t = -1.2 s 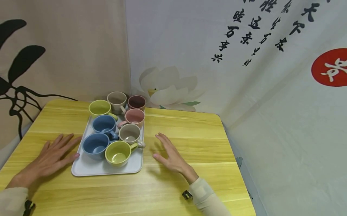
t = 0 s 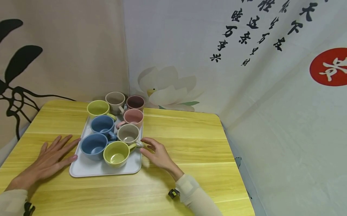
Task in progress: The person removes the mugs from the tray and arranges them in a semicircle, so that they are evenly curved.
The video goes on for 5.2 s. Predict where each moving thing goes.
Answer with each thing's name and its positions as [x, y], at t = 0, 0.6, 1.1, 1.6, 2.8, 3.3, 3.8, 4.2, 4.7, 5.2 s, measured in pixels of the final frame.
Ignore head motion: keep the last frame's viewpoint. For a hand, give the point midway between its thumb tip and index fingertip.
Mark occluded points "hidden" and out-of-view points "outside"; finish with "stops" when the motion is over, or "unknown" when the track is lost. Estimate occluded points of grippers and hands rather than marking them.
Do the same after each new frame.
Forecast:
beige mug: [128, 135] [128, 135] [129, 135] [131, 135] [151, 133] [168, 134] [188, 132] [202, 132] [217, 136] [227, 144]
right hand: [138, 144] [135, 143] [134, 144] [136, 143] [157, 142] [174, 142] [190, 141] [200, 141] [210, 143] [217, 147]

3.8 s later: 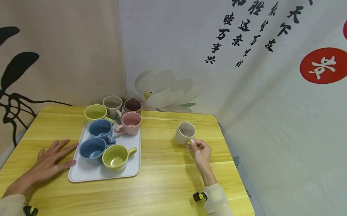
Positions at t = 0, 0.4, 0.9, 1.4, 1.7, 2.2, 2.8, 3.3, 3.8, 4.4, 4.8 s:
beige mug: [185, 133] [199, 133] [214, 136] [224, 143] [228, 146] stops
right hand: [188, 142] [198, 141] [207, 143] [215, 147] [217, 149] [216, 148] [215, 148] [217, 145] [199, 136] [165, 138] [146, 143]

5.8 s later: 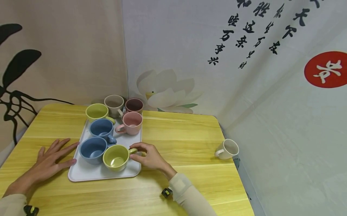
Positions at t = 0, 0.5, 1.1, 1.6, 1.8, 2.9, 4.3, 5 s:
yellow-green mug: [117, 158] [117, 159] [117, 159] [118, 160] [120, 160] [133, 156] [160, 137] [175, 130]
right hand: [127, 152] [127, 155] [128, 157] [129, 160] [131, 160] [143, 158] [166, 145] [177, 138]

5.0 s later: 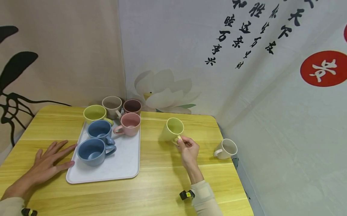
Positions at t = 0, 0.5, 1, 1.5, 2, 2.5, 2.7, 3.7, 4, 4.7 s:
yellow-green mug: [173, 130] [185, 126] [195, 125] [203, 126] [211, 128] [216, 131] [217, 132] stops
right hand: [175, 139] [184, 135] [192, 134] [199, 133] [203, 134] [206, 135] stops

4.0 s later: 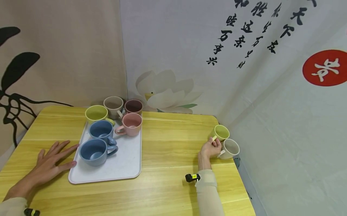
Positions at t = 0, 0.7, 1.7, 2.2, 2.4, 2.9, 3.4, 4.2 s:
right hand: [210, 138] [208, 137] [175, 131] [150, 139] [142, 142] [126, 148] [117, 150] [111, 151]

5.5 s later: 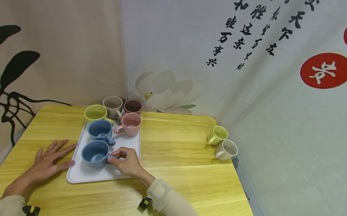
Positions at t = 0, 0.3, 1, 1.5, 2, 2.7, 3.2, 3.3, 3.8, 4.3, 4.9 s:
blue mug: [96, 154] [101, 152] [121, 149] [141, 141] [160, 134] [178, 129] [189, 127] [191, 126] [197, 124] [199, 123] [204, 124]
right hand: [106, 158] [111, 157] [129, 156] [146, 151] [162, 143] [179, 137] [188, 134] [189, 134] [194, 130] [195, 129] [199, 129]

